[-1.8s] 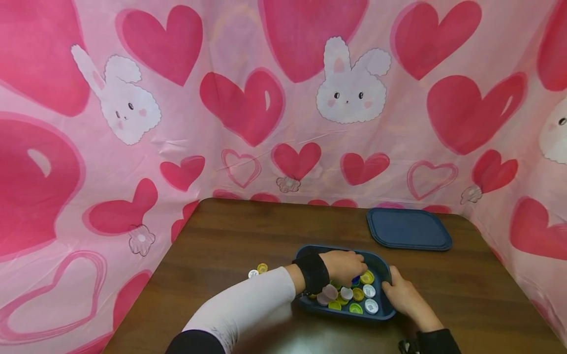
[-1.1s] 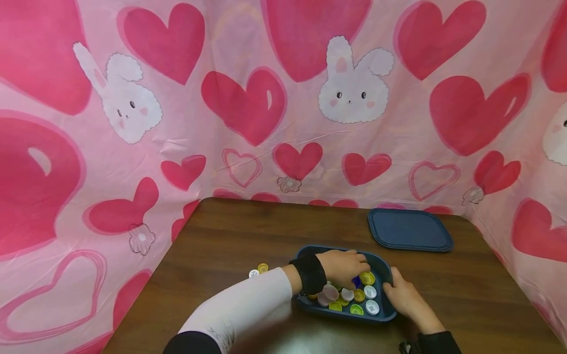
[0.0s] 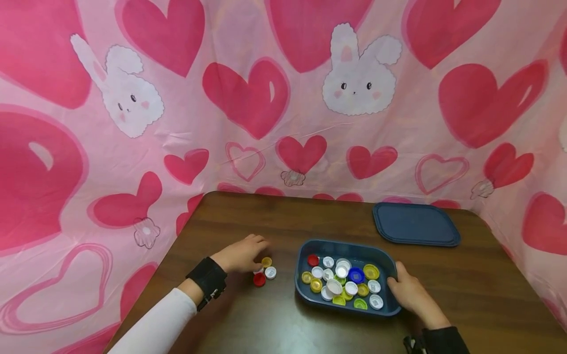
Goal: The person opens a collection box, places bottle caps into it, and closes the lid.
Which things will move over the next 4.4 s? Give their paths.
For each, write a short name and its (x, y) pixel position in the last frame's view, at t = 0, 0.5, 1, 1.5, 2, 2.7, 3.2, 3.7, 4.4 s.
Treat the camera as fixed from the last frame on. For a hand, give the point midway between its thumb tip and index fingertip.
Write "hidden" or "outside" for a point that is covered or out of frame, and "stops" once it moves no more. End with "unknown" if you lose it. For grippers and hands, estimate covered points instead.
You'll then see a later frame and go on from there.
yellow bottle cap: (267, 262) (267, 262) (265, 262) (269, 260) (285, 246) hidden hidden hidden (367, 296)
left hand: (264, 259) (263, 264) (266, 267) (268, 265) (284, 250) (335, 267) (356, 287) (371, 301) (357, 280)

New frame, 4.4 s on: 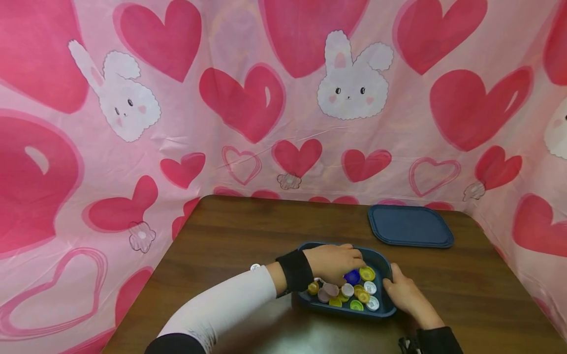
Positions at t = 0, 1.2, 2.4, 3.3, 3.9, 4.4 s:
white bottle cap: (255, 266) (255, 266) (258, 261) (307, 259) (313, 279) hidden
left hand: (353, 281) (252, 270) (256, 268) (307, 267) (315, 290) (312, 294)

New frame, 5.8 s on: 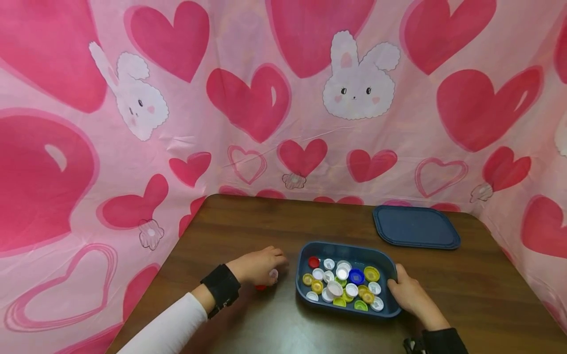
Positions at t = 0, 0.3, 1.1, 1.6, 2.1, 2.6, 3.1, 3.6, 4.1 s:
white bottle cap: (274, 274) (274, 275) (293, 257) (315, 261) (311, 269) (308, 277) stops
left hand: (279, 274) (278, 283) (293, 266) (316, 270) (316, 278) (319, 273) (296, 262) (270, 277) (264, 290)

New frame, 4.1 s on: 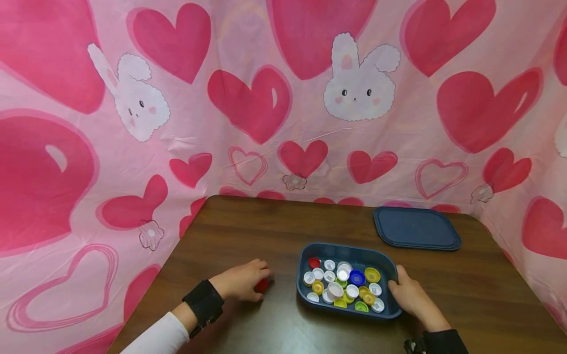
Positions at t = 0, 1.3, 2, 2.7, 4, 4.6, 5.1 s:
red bottle cap: (261, 285) (320, 270) (343, 282) (337, 287) stops
left hand: (265, 291) (321, 280) (343, 293) (339, 282) (303, 260) stops
right hand: (389, 280) (389, 279) (389, 279) (389, 280) (387, 280) (387, 282) (385, 254)

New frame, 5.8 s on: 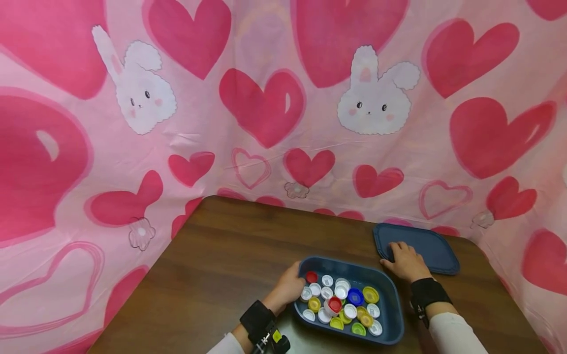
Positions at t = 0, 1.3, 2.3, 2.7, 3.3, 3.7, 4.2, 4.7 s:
blue box lid: (415, 248) (429, 234) (389, 247) (368, 252) (353, 282) (351, 289) (351, 293) (350, 294)
left hand: (302, 273) (300, 275) (311, 242) (310, 233) (304, 257) (302, 265) (302, 271) (301, 271)
right hand: (384, 256) (442, 221) (450, 248) (422, 259) (399, 278) (394, 287) (395, 291) (394, 294)

